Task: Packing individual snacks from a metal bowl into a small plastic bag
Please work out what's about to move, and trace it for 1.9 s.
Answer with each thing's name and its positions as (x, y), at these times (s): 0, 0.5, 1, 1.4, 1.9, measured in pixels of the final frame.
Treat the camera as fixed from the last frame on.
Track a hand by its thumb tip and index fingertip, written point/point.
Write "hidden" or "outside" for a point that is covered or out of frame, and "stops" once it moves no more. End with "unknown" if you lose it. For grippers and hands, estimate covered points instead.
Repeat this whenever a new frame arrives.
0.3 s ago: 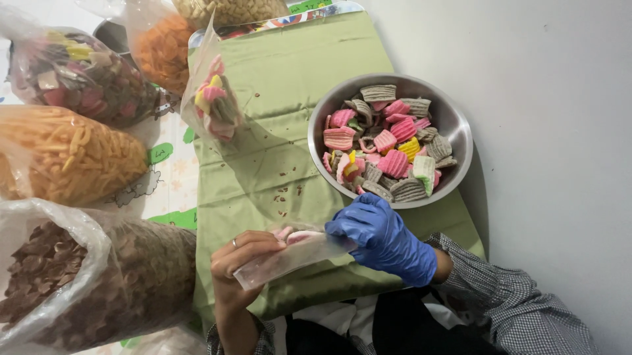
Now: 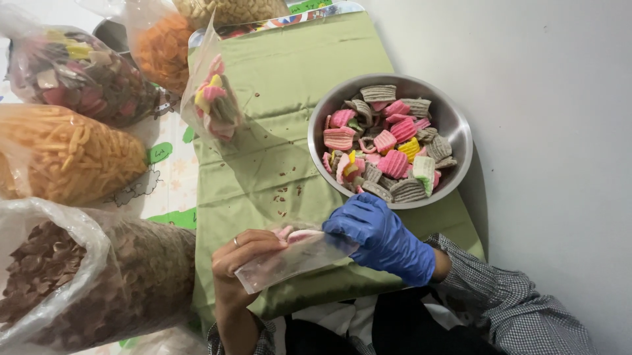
right hand: (334, 229)/(328, 231) (342, 225)/(332, 229) (349, 217)/(343, 226) (353, 217)/(340, 223) (350, 216)/(339, 221)

